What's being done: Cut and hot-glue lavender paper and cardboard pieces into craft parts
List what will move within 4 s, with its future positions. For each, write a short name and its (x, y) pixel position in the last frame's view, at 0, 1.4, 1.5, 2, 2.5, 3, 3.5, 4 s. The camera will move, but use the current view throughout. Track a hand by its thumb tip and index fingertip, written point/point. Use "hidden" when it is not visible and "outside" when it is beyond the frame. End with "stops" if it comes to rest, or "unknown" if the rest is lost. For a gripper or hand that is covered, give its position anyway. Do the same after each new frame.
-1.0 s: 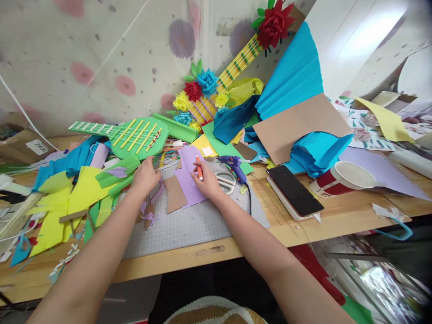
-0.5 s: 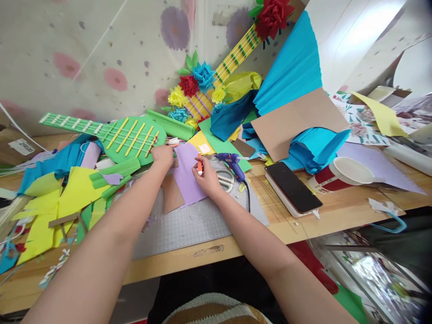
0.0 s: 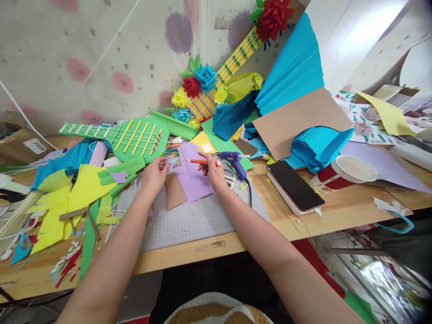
orange pen: (198, 162) (194, 170) (194, 170) (193, 171) (172, 155) stops
brown cardboard piece: (175, 191) (175, 191) (175, 191) (175, 191) (175, 191) (177, 200) (176, 210) (152, 185)
white-handled scissors: (229, 177) (229, 177) (229, 177) (229, 177) (229, 177) (219, 180) (217, 183) (219, 171)
left hand: (168, 164)/(167, 160) (182, 179)/(183, 175) (182, 179)/(183, 176) (180, 178)/(182, 176) (171, 163)/(166, 164) (183, 186)/(170, 170) (185, 192)/(170, 173) (151, 166)/(146, 166)
right hand: (208, 153)/(197, 156) (195, 158)/(198, 168) (196, 158)/(198, 169) (195, 158)/(193, 171) (192, 164)/(197, 165) (218, 173)/(214, 171) (217, 185)/(219, 179) (220, 174)/(226, 172)

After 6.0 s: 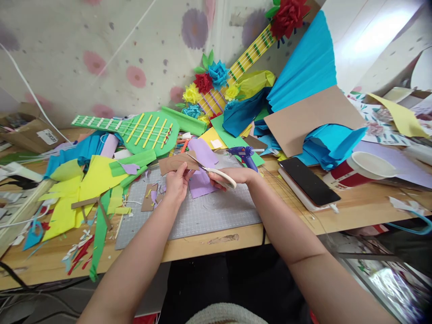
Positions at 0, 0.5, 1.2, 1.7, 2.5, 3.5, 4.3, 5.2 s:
brown cardboard piece: (177, 164) (176, 164) (176, 165) (181, 164) (180, 166) (183, 166) (184, 168) (187, 166)
left hand: (187, 163)/(184, 160) (187, 164)/(184, 162) (188, 166)/(185, 164) (194, 166)/(190, 162) (193, 166)/(190, 164) (196, 169)/(194, 165) (195, 168)/(193, 165) (192, 165)/(192, 164)
right hand: (206, 177)/(218, 188) (207, 176)/(220, 186) (210, 178)/(222, 182) (210, 181)/(220, 182) (207, 179)/(218, 182) (211, 184)/(220, 185) (209, 181)/(220, 183) (210, 180)/(223, 181)

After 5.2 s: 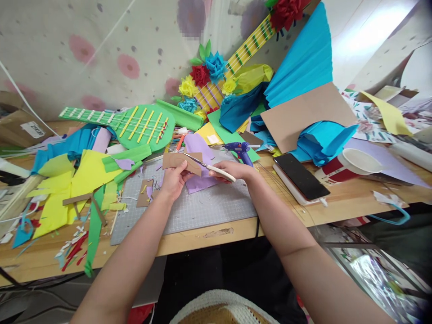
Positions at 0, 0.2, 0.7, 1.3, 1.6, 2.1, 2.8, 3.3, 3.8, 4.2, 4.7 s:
brown cardboard piece: (182, 162) (182, 162) (189, 166) (189, 169) (188, 170) (191, 170) (189, 172) (186, 175) (187, 168) (195, 167) (191, 172)
left hand: (187, 161)/(187, 160) (188, 163)/(188, 161) (197, 168)/(197, 165) (195, 170)/(197, 168) (195, 172)/(196, 171) (199, 173)/(200, 173) (196, 176)/(197, 175) (193, 179)/(194, 179) (191, 163)/(187, 165) (201, 163)/(191, 168) (197, 168)/(191, 172)

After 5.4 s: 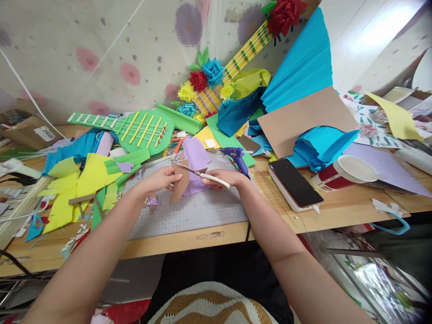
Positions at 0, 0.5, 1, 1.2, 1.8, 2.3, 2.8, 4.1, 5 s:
brown cardboard piece: (180, 181) (178, 181) (176, 176) (178, 176) (180, 180) (176, 181) (174, 179) (173, 177) (186, 172)
white-handled scissors: (206, 176) (206, 176) (205, 175) (206, 175) (205, 175) (204, 176) (205, 177) (204, 177) (206, 160)
left hand: (187, 177)/(184, 179) (185, 178)/(182, 179) (181, 171)/(180, 174) (184, 172)/(182, 175) (186, 176)/(182, 180) (183, 176)/(171, 183) (181, 177)/(169, 181) (180, 174)/(178, 180) (190, 173)/(190, 167)
right hand: (200, 183)/(211, 184) (200, 184)/(212, 184) (200, 182)/(209, 184) (203, 183)/(211, 186) (201, 182)/(209, 185) (200, 183)/(209, 185) (202, 184)/(211, 184) (201, 187)/(209, 187) (195, 176)/(202, 169)

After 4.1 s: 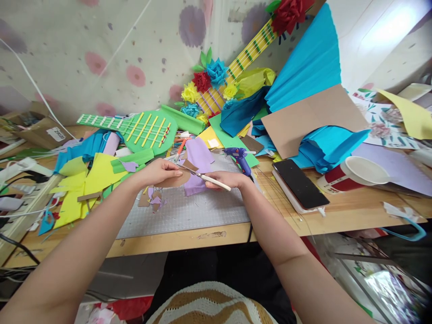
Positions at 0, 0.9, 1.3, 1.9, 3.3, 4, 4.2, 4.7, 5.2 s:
brown cardboard piece: (175, 176) (189, 172) (188, 162) (176, 164) (176, 157) stops
white-handled scissors: (206, 177) (209, 160) (211, 159) (202, 173) (204, 173) (203, 173) (203, 172) (207, 173) (202, 174)
left hand: (183, 174)/(180, 180) (193, 173)/(193, 167) (200, 166)/(197, 165) (187, 165)/(186, 162) stops
right hand: (203, 186)/(211, 187) (198, 176)/(205, 169) (198, 167)/(207, 164) (197, 183)/(206, 177) (198, 182)/(207, 176) (198, 178)/(207, 177) (198, 178)/(207, 178) (200, 179)/(206, 180) (196, 181)/(205, 177)

